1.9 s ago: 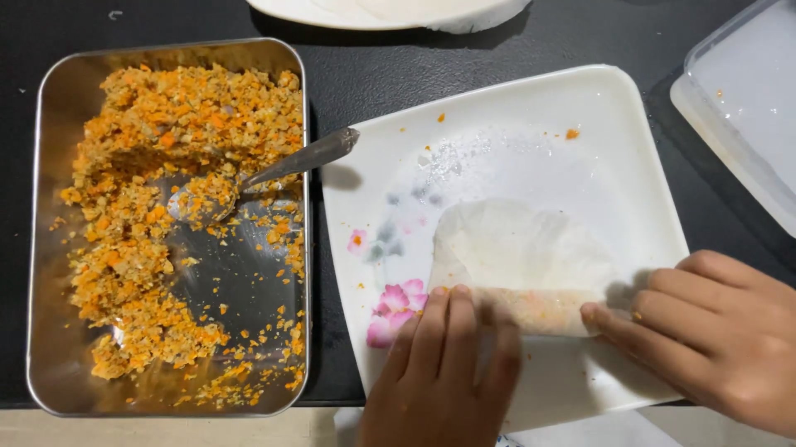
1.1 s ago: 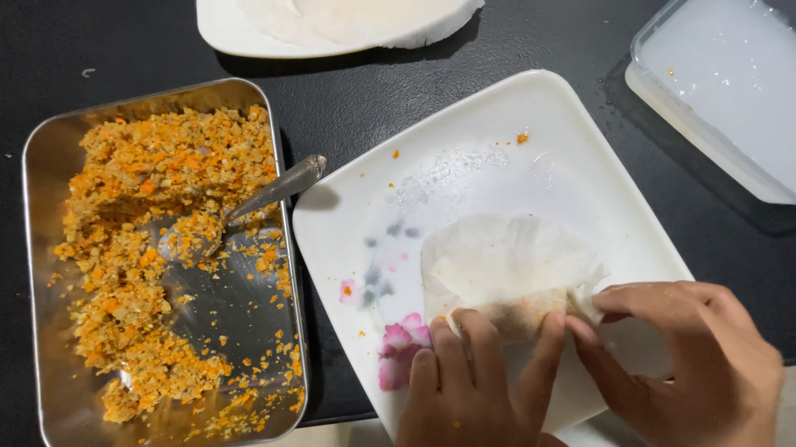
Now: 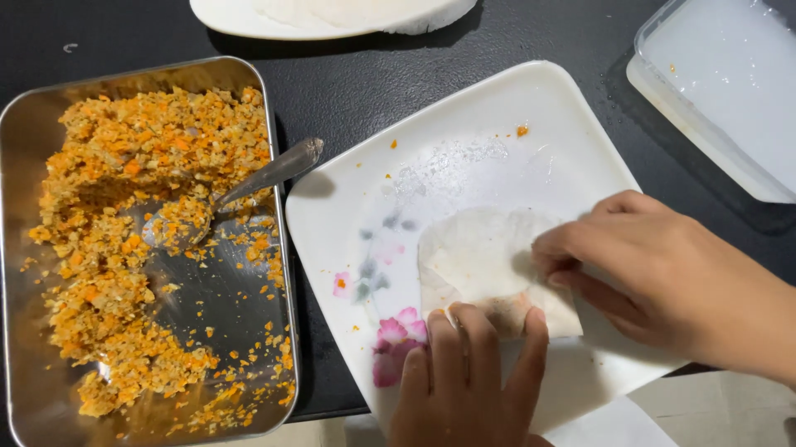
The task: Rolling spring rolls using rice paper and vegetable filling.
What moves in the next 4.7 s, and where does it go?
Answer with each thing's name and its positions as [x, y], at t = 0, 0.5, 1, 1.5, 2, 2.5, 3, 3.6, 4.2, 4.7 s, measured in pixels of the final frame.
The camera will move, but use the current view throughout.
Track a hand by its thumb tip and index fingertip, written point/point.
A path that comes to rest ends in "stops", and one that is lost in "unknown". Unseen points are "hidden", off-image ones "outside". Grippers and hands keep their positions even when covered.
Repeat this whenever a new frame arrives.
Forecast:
left hand: [540, 376]/[523, 300] [525, 358]/[531, 302] [507, 341]/[527, 310] [507, 342]/[535, 306] [513, 349]/[537, 311] [519, 347]/[531, 310] [516, 348]/[528, 308] [505, 343]/[525, 301] [509, 339]/[526, 301] [514, 345]/[527, 303]
right hand: [569, 287]/[548, 256] [533, 297]/[474, 276] [558, 245]/[496, 224] [715, 127]/[692, 66] [716, 281]/[674, 99] [581, 399]/[443, 221] [612, 424]/[414, 230] unknown

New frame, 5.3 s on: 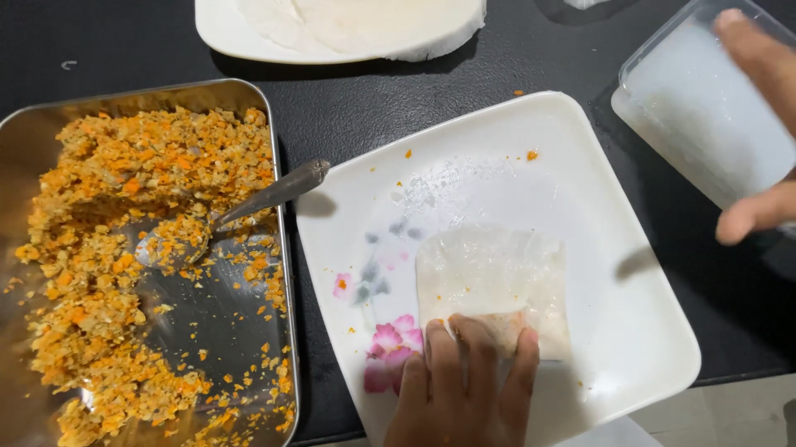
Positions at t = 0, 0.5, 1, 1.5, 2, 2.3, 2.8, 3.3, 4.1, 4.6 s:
rice paper spring roll: [494, 318] [493, 318] [497, 320] [498, 323] [501, 320] [505, 311] [492, 315] [496, 309] [493, 291] [496, 282]
left hand: [498, 361]/[519, 323] [497, 357]/[520, 320] [507, 361]/[516, 320] [521, 376]/[522, 319] [542, 426]/[542, 332] [478, 373]/[482, 305] [454, 379]/[454, 347] [464, 356]/[459, 341] [448, 333]/[457, 285] [445, 322]/[460, 279]

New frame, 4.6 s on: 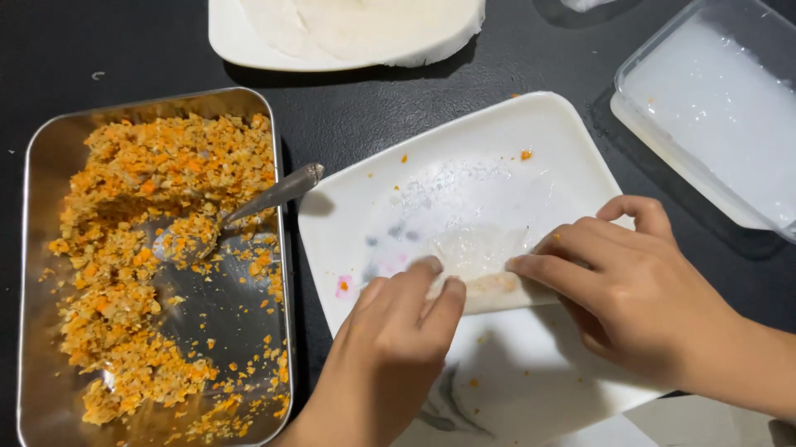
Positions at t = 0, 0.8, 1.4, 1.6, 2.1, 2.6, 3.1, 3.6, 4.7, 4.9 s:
rice paper spring roll: [488, 287] [480, 280] [463, 250] [465, 248] [467, 241] [426, 284] outside outside hidden hidden
left hand: [435, 322]/[450, 282] [433, 328]/[440, 284] [426, 289]/[430, 270] [418, 291]/[426, 261] [426, 280]/[426, 234] [378, 355]/[363, 307] outside outside outside [34, 252]/outside
right hand: [562, 292]/[521, 268] [543, 299]/[513, 271] [524, 253]/[501, 241] [520, 270]/[497, 243] [515, 239]/[484, 207] [490, 227]/[455, 218] [49, 287]/[37, 283] outside unknown

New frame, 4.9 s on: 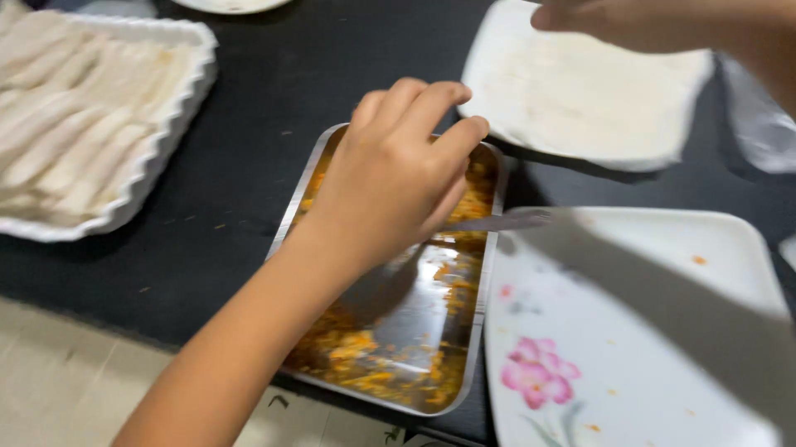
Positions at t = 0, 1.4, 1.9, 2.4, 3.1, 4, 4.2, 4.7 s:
round rice paper sheet: [597, 87] hidden [773, 154] outside [743, 191] [602, 329] [611, 323] [611, 323]
metal spoon: [460, 226] [460, 226] [460, 226] [460, 226] [460, 226] [460, 226] [460, 226] [419, 226]

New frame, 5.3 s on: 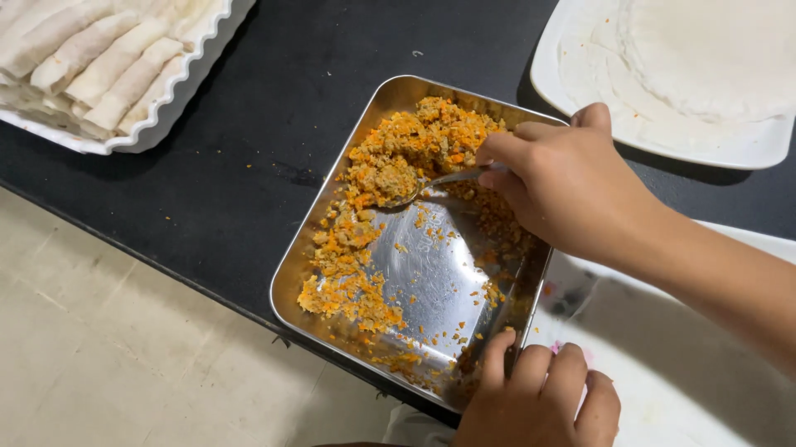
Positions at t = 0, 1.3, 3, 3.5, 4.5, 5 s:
metal spoon: [445, 179] outside outside outside [584, 207] [607, 237]
left hand: [592, 413]/[577, 387] [624, 381]/[704, 330] [656, 421]/[702, 395] [668, 428]/[706, 404] [559, 392]/[553, 365] [552, 380]/[561, 347]
right hand: [492, 181]/[488, 169] outside outside [534, 394]/[535, 357] [626, 218]/[626, 201] [629, 258]/[624, 248]

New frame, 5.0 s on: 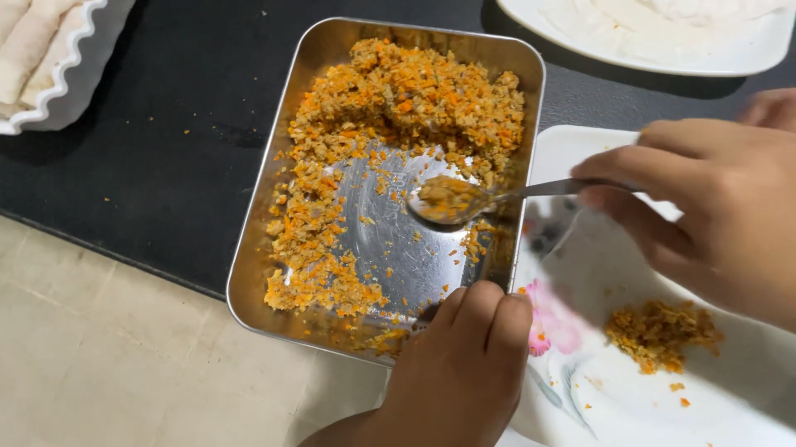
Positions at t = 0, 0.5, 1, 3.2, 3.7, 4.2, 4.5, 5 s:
round rice paper sheet: [678, 304] [678, 304] [678, 304] [678, 304] [678, 304] [678, 304] [678, 304] [741, 310]
metal spoon: [516, 192] [486, 166] [692, 309] hidden hidden [667, 211] [553, 195] [524, 201]
left hand: [514, 337]/[518, 305] [516, 341]/[516, 326] [607, 372]/[632, 347] [675, 359]/[690, 335] [698, 361]/[691, 350] [707, 393]/[704, 388] [687, 369]/[686, 346] [678, 384]/[719, 336]
right hand: [589, 191]/[582, 180] [568, 182]/[572, 156] outside unknown

